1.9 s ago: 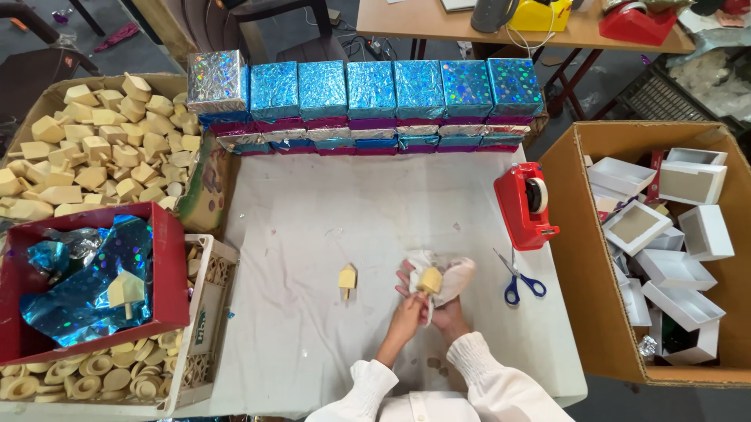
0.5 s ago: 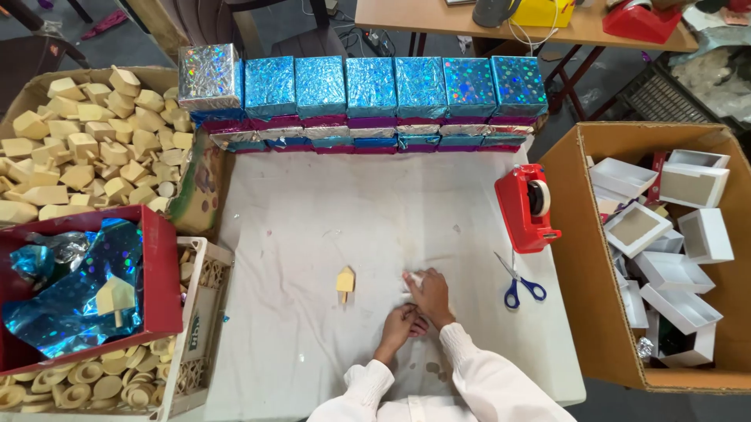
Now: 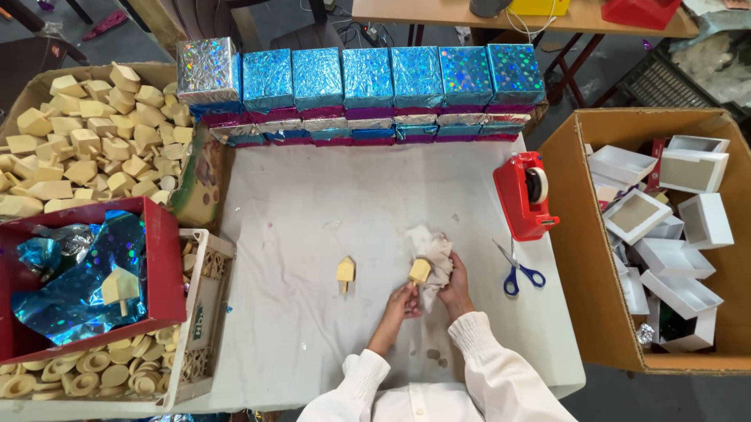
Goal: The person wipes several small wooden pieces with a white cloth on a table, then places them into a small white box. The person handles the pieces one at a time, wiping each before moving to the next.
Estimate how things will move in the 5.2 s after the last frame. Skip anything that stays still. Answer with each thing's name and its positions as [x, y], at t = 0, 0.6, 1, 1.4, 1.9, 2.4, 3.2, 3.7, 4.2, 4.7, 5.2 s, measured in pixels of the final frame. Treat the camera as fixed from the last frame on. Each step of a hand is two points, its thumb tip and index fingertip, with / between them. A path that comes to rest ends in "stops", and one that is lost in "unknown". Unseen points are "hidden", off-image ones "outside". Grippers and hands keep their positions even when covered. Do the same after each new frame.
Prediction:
white wiping cloth: [433, 258] [444, 267] [428, 253] [439, 267] [439, 273] [435, 275] [434, 269] [452, 282] [429, 285] [443, 274] [453, 284]
wooden dreidel: [419, 271] [431, 282] [426, 268] [430, 276] [421, 274] [430, 284] [426, 279] [436, 285] [422, 283] [428, 298] [385, 269]
left hand: [410, 283]/[416, 295] [422, 288]/[425, 302] [418, 281]/[425, 294] [425, 286]/[429, 300] [415, 289]/[415, 295] [430, 298]/[426, 303] [421, 293]/[424, 299] [428, 298]/[427, 308] [417, 304]/[417, 301] [426, 305]/[424, 312] [374, 285]/[381, 292]
right hand: [451, 249]/[436, 245] [461, 244]/[447, 251] [452, 250]/[418, 248] [456, 246]/[438, 255] [458, 250]/[439, 253] [444, 251]/[431, 261] [442, 251]/[425, 255] [469, 254]/[455, 262] [430, 257]/[425, 262] [437, 259]/[445, 272] [473, 254]/[462, 258]

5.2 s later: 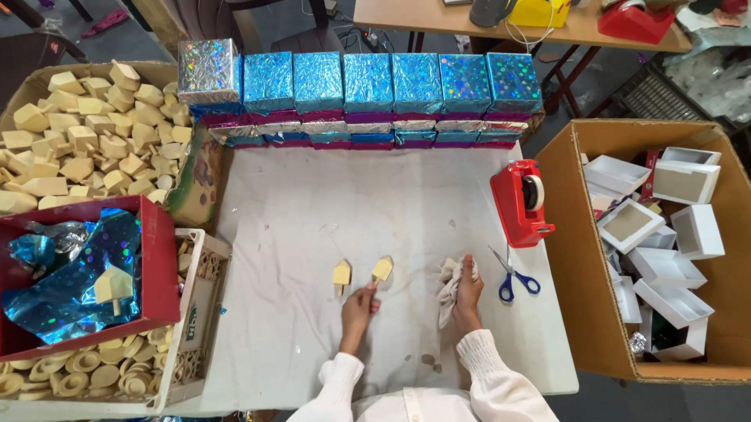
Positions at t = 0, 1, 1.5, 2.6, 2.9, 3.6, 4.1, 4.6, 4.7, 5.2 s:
white wiping cloth: [449, 286] [435, 279] [438, 297] [446, 284] [445, 285] [445, 278] [447, 283] [443, 275] [446, 276] [445, 290]
wooden dreidel: [341, 274] [346, 266] [432, 286] [435, 295] [435, 295] [437, 287] [428, 282] [436, 289] [437, 292] [383, 279]
left hand: [370, 285]/[377, 292] [337, 279]/[347, 280] [420, 296]/[428, 308] [430, 306]/[425, 310] [426, 303]/[427, 317] [427, 297]/[433, 306] [420, 292]/[423, 308] [428, 300]/[422, 307] [429, 302]/[426, 311] [375, 299]/[381, 310]
right hand: [470, 256]/[458, 259] [463, 261]/[435, 252] [447, 259]/[436, 266] [455, 260]/[447, 267] [464, 253]/[448, 267] [451, 260]/[445, 256] [460, 254]/[447, 258] [449, 262]/[435, 270] [454, 260]/[443, 267] [455, 262]/[449, 267]

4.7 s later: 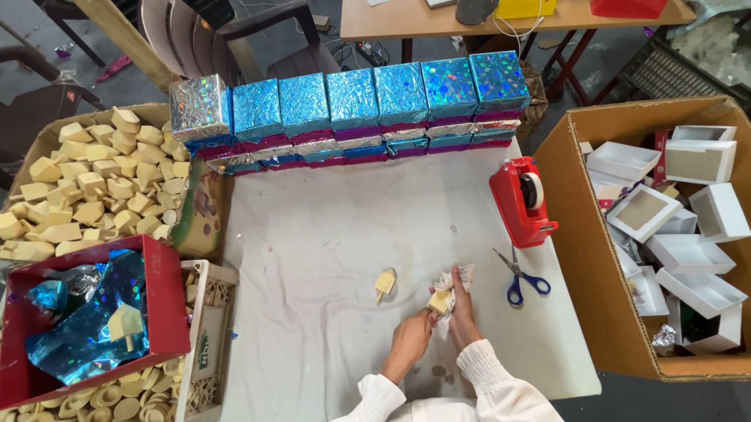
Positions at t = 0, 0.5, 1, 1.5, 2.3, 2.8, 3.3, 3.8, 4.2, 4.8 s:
white wiping cloth: [449, 285] [451, 299] [450, 304] [456, 312] [454, 297] [459, 301] [425, 306] [459, 308] [434, 315] [417, 317]
wooden dreidel: [440, 302] [387, 293] [379, 280] stops
round wooden disc: hidden hidden hidden hidden hidden outside [375, 295] [457, 280] hidden hidden
left hand: [433, 313]/[431, 323] [380, 315]/[388, 324] [376, 291]/[383, 305] [286, 366]/[291, 370] [156, 408]/[136, 419] [132, 399]/[87, 421] [386, 299]/[362, 281] [422, 318]/[417, 297] [422, 316]/[420, 294] [402, 302]/[396, 285]
right hand: [456, 268]/[446, 276] [459, 270]/[453, 275] [456, 274]/[448, 281] [460, 280]/[453, 285] [454, 267]/[447, 273] [460, 269]/[451, 276] [447, 298]/[425, 306] [471, 271]/[455, 274] [441, 282]/[421, 289] [419, 299]/[406, 296]

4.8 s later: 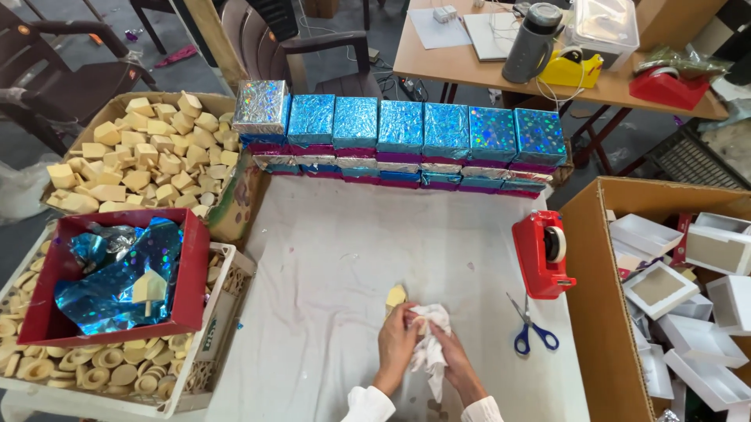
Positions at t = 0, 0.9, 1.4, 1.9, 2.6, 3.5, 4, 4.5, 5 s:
white wiping cloth: [429, 341] [432, 347] [443, 339] [442, 346] [442, 347] [453, 340] [448, 351] [443, 356] [453, 336]
left hand: [419, 321]/[416, 304] [430, 341]/[426, 323] [438, 342]/[431, 325] [434, 344]/[427, 325] [436, 337]/[439, 311] [441, 351]/[434, 321] [446, 351]/[441, 323] [443, 347]/[437, 324] [440, 342]/[432, 318]
right hand: [434, 323]/[421, 318] [433, 326]/[424, 323] [434, 328]/[437, 322] [437, 327]/[432, 327] [438, 327]/[432, 333] [440, 330]/[440, 329] [446, 330]/[441, 323] [447, 332]/[438, 327] [479, 323]/[454, 318]

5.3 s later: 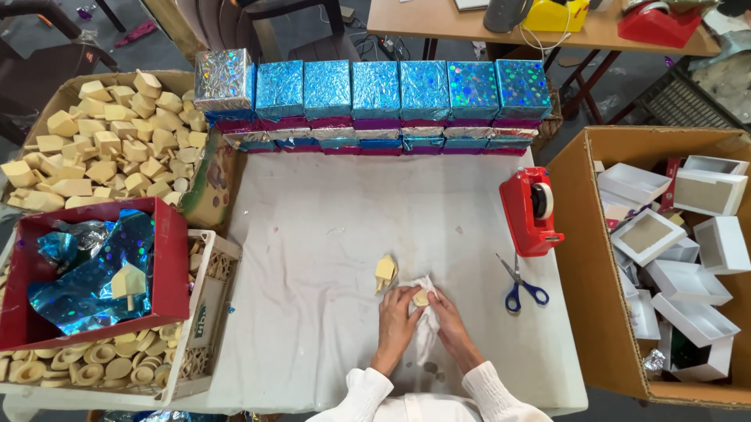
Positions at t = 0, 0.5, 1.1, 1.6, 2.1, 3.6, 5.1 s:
white wiping cloth: [426, 320] [438, 308] [431, 329] [427, 311] [440, 317] [431, 318] [432, 321]
left hand: [425, 310]/[420, 288] [420, 303]/[404, 278] [428, 308]/[419, 288] [410, 296]/[405, 290] [431, 313]/[421, 293] [427, 311]/[419, 289] [422, 316]/[415, 293]
right hand: [431, 293]/[419, 285] [450, 287]/[442, 283] [435, 295]/[422, 300] [444, 292]/[427, 287] [449, 287]/[439, 287] [440, 294]/[428, 289] [434, 296]/[429, 286]

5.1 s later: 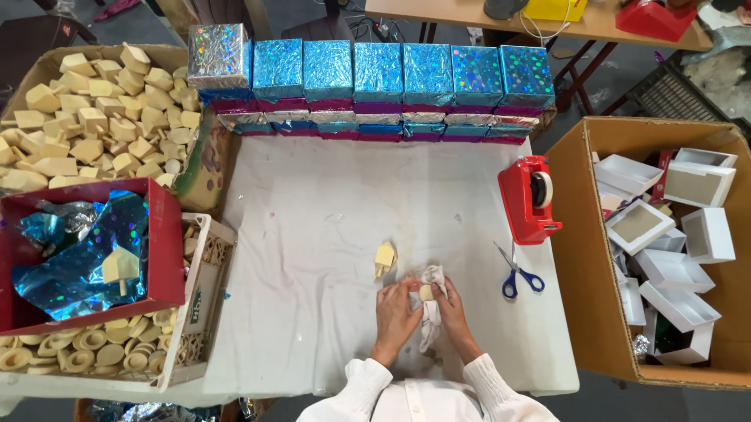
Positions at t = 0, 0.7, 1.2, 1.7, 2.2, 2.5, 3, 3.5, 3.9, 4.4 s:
round wooden disc: [426, 292] [424, 295] [422, 297] [422, 299] [421, 300] [399, 294] [365, 284] stops
left hand: [423, 305]/[417, 282] [423, 309]/[415, 283] [429, 309]/[414, 285] [421, 307]/[411, 282] [427, 310]/[411, 285] [414, 307]/[400, 284] [365, 293]/[353, 274] [407, 301]/[414, 284] [414, 293]/[409, 274] [424, 306]/[417, 291]
right hand: [433, 285]/[428, 276] [422, 296]/[421, 279] [434, 286]/[426, 282] [417, 297]/[421, 280] [432, 286]/[424, 282] [416, 297]/[416, 278] [450, 283]/[445, 275] [461, 282]/[459, 275] [449, 287]/[445, 279] [427, 288]/[421, 282]

